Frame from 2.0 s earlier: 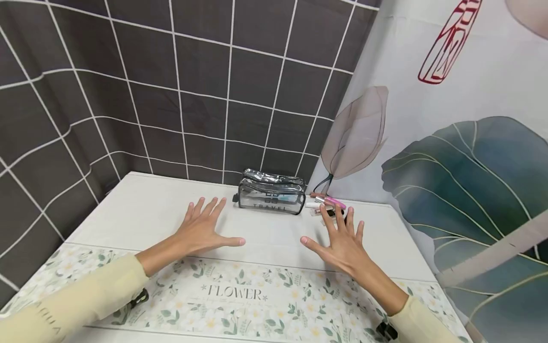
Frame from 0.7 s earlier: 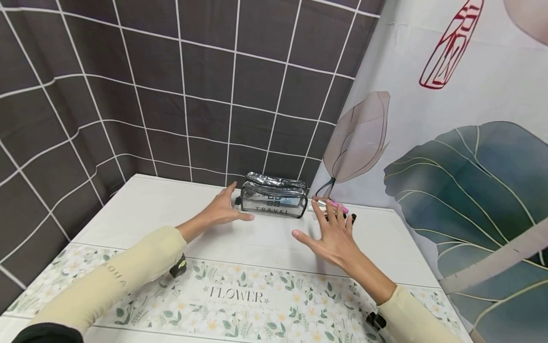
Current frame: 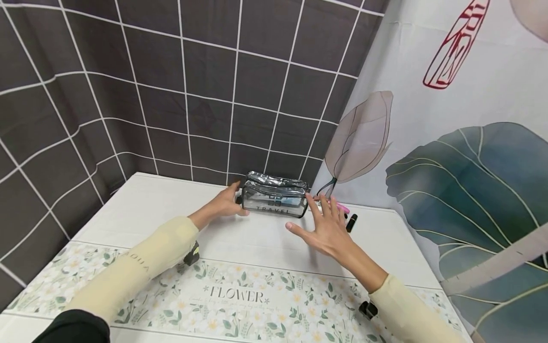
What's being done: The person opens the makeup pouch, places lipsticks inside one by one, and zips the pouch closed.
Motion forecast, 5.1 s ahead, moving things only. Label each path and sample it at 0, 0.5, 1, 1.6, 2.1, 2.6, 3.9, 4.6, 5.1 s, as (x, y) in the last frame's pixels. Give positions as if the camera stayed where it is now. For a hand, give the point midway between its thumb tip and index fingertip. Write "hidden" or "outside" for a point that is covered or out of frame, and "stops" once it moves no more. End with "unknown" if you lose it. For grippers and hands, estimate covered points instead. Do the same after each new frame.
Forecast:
left hand: (246, 196) (247, 198) (247, 200) (246, 199) (247, 195) (248, 187) (256, 175) (257, 179) (259, 181)
right hand: (302, 208) (298, 196) (293, 191) (296, 189) (298, 189) (301, 190) (301, 189) (280, 161) (267, 168)

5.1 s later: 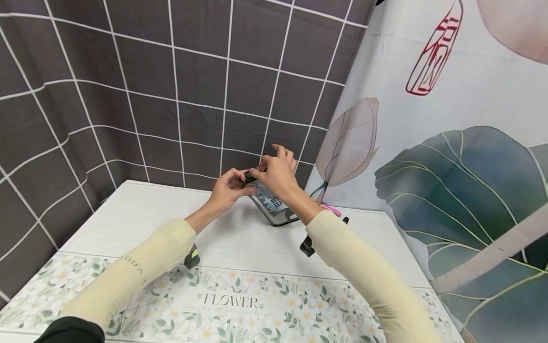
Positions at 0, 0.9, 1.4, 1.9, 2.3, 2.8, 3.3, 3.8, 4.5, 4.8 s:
left hand: (251, 186) (251, 185) (249, 185) (249, 186) (246, 189) (246, 189) (241, 191) (239, 204) (242, 214) (241, 216)
right hand: (259, 173) (260, 170) (265, 172) (269, 170) (281, 169) (290, 175) (296, 186) (308, 197) (320, 205) (318, 207)

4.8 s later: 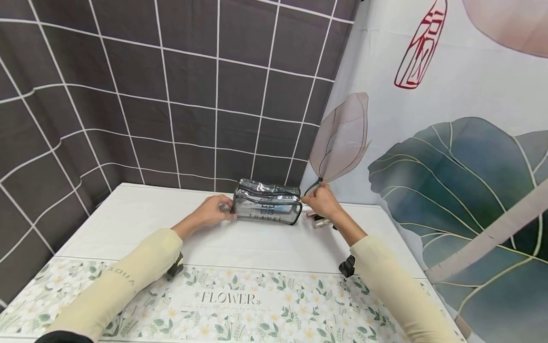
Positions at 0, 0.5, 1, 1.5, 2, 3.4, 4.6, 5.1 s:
slim black lipstick: (338, 218) (338, 218) (338, 218) (338, 218) (338, 218) (338, 222) (337, 209) (325, 197)
left hand: (237, 215) (235, 219) (236, 218) (228, 208) (247, 187) (248, 193) stops
right hand: (313, 203) (307, 207) (307, 214) (312, 209) (340, 213) (349, 219) (349, 214) (337, 202)

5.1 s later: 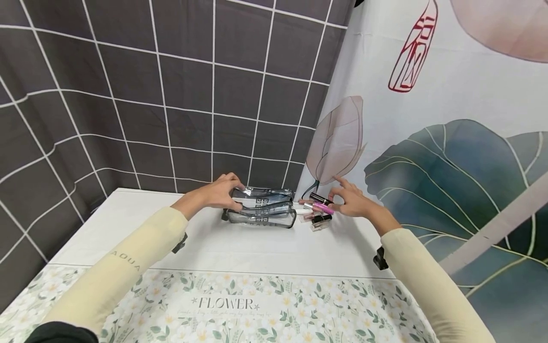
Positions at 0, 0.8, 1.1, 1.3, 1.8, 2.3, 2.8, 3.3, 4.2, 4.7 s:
slim black lipstick: (322, 200) (299, 189) (293, 188) (287, 188) (272, 190) (268, 192) hidden hidden hidden hidden
right hand: (334, 205) (311, 194) (305, 192) (298, 191) (284, 194) (277, 196) (275, 200) (281, 195) (304, 200) (317, 203)

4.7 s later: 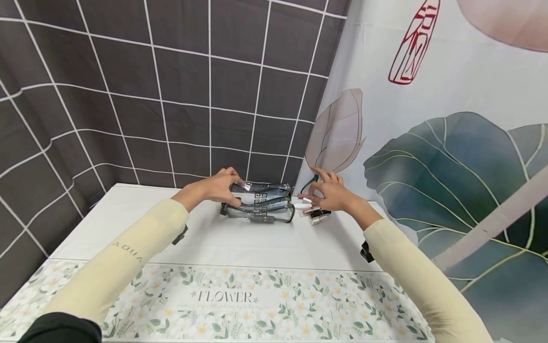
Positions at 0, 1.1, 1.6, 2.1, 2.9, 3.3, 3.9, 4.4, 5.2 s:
metallic silver lipstick: (320, 219) (320, 219) (320, 221) (315, 214) (303, 186) (286, 184) (266, 188) hidden hidden
right hand: (315, 197) (332, 220) (330, 222) (328, 214) (314, 189) (298, 187) (279, 190) (271, 193) (277, 189)

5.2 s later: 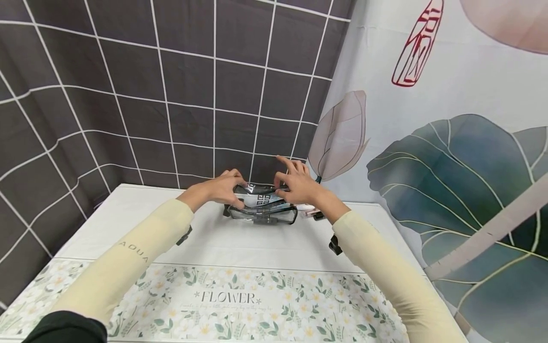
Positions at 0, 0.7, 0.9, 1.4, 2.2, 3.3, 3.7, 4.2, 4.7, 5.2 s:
black lipstick with gold band: (319, 216) (319, 216) (319, 216) (319, 216) (319, 216) (324, 215) (323, 216) (326, 215) (329, 209) (325, 202)
right hand: (280, 191) (299, 187) (304, 189) (317, 196) (333, 213) (333, 214) (332, 215) (336, 216) (339, 214) (335, 207)

